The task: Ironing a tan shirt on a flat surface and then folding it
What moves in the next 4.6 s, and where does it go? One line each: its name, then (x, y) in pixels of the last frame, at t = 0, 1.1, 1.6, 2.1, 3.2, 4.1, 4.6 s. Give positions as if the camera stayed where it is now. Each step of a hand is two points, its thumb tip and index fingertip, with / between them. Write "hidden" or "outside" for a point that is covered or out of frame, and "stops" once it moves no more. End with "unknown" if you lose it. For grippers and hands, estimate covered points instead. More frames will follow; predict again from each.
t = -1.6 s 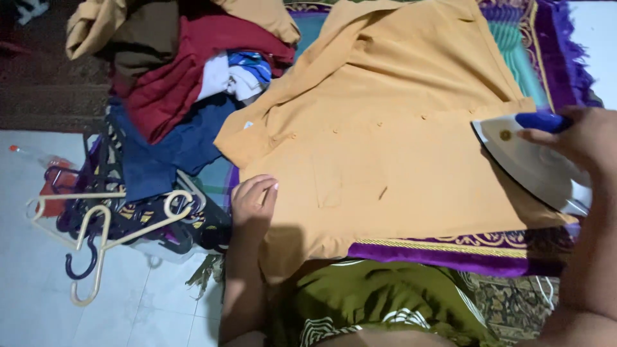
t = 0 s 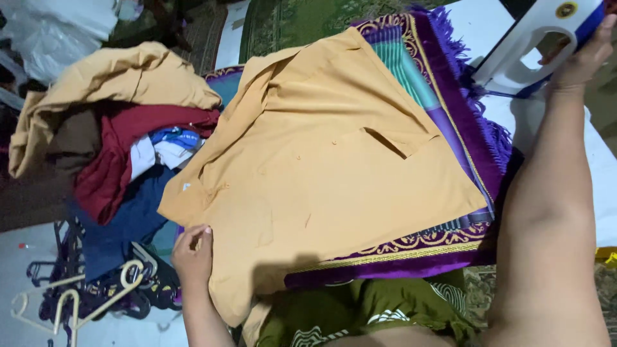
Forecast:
tan button-up shirt: (328, 164) (332, 161) (324, 163) (352, 166) (335, 177) (244, 223) (310, 217)
left hand: (207, 230)/(204, 228) (207, 227)/(185, 224) (197, 231)/(173, 225) (289, 230)/(286, 215) (228, 338)/(229, 338) (124, 291)/(95, 276) (224, 289)/(218, 286)

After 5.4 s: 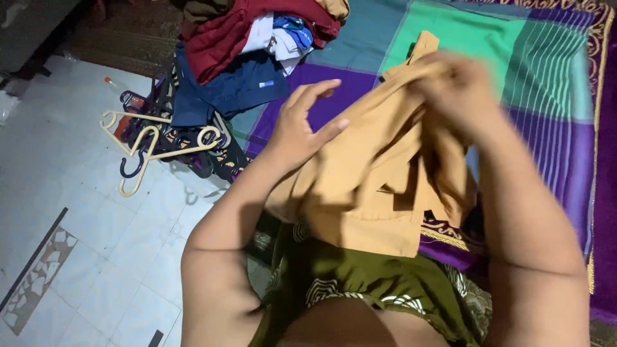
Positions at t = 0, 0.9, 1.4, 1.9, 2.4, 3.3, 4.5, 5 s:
tan button-up shirt: (381, 159) (428, 86) (403, 126) (419, 90) (409, 135) (406, 154) (430, 123) (420, 128)
left hand: (347, 129)/(338, 93) (256, 89)/(300, 78) (318, 109)/(334, 110) (322, 114)/(335, 107) (304, 168)/(311, 157) (359, 144)/(362, 142) (299, 158)/(298, 154) (292, 169)/(301, 156)
right hand: (420, 84)/(417, 69) (611, 32)/(602, 20) (474, 103)/(493, 102) (536, 41)/(538, 35) (546, 72)/(565, 68) (418, 145)/(415, 127) outside (553, 255)/(572, 229)

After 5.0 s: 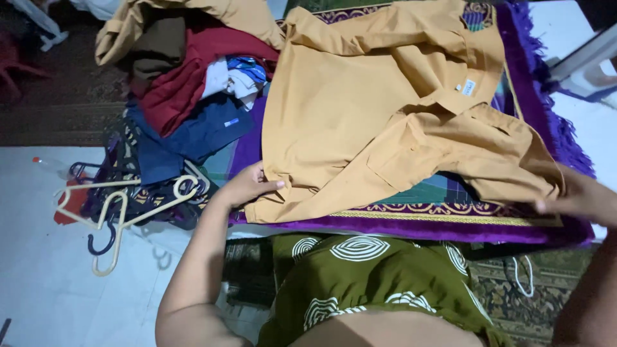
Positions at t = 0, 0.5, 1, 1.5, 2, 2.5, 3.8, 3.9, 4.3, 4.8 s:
tan button-up shirt: (390, 116) (390, 119) (388, 130) (381, 126) (404, 118) (404, 113) (414, 113) (411, 111) (406, 107) (399, 112)
left hand: (284, 182)/(287, 168) (268, 173)/(269, 155) (251, 176)/(251, 162) (270, 123)/(258, 122) (270, 124)/(260, 120) (307, 145)/(304, 114) (273, 165)/(271, 146) (275, 177)/(274, 158) (274, 190)/(272, 169) (271, 182)/(273, 171)
right hand: (526, 196)/(531, 171) (581, 203)/(577, 182) unknown

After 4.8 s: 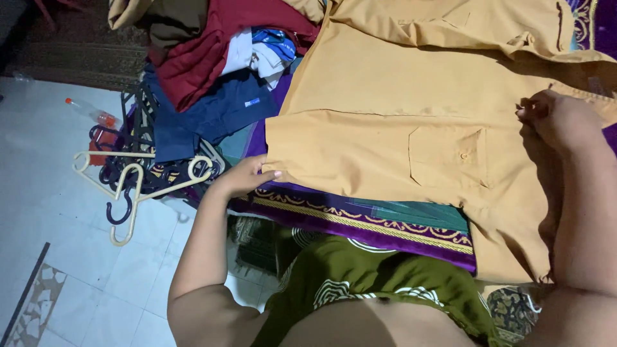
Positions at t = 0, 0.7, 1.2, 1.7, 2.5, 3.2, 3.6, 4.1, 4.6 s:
tan button-up shirt: (434, 116) (439, 109) (444, 104) (443, 105) (442, 107) (447, 106) (448, 116) (444, 123) (441, 123)
left hand: (279, 176)/(283, 164) (312, 105)/(289, 102) (309, 121)/(303, 117) (298, 71)/(297, 66) (270, 161)/(265, 161) (305, 113)/(294, 101) (306, 98)/(293, 81) (298, 94)/(288, 78) (292, 90)/(285, 76)
right hand: (527, 112)/(535, 105) (540, 95)/(545, 71) (534, 99)/(537, 90) (533, 97)/(546, 95) (539, 93)/(547, 94) (589, 155)/(604, 158) (586, 125)/(592, 138) (593, 145)/(602, 163) (592, 164)/(588, 186)

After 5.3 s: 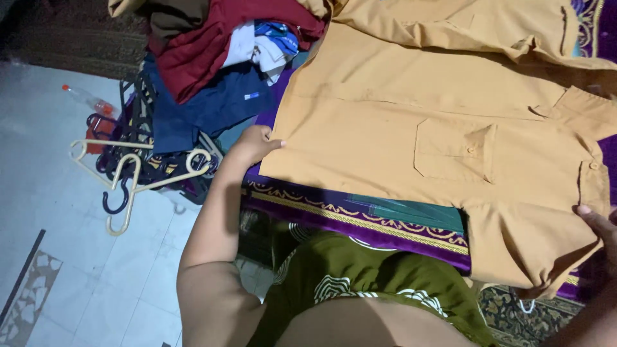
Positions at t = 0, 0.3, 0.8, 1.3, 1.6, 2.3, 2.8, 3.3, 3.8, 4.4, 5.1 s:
left hand: (285, 144)/(272, 146) (284, 142)/(265, 128) (345, 105)/(333, 72) (318, 98)/(305, 83) (315, 98)/(304, 86) (331, 99)/(330, 81) (348, 133)/(348, 96) stops

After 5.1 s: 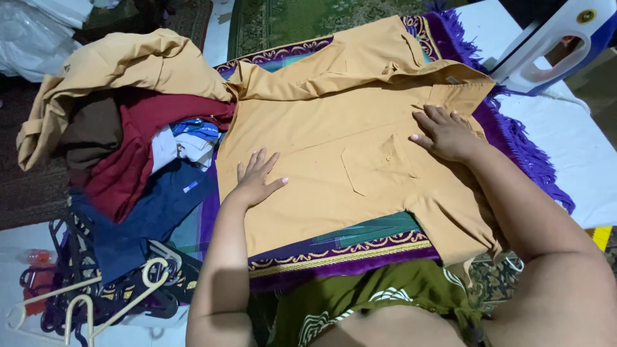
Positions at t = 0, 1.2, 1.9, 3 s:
white and blue iron: (550, 54) (559, 38) (562, 42) (562, 43)
right hand: (414, 136)/(418, 110) (588, 38)/(570, 40) (563, 63)/(576, 47) (555, 66)/(574, 48)

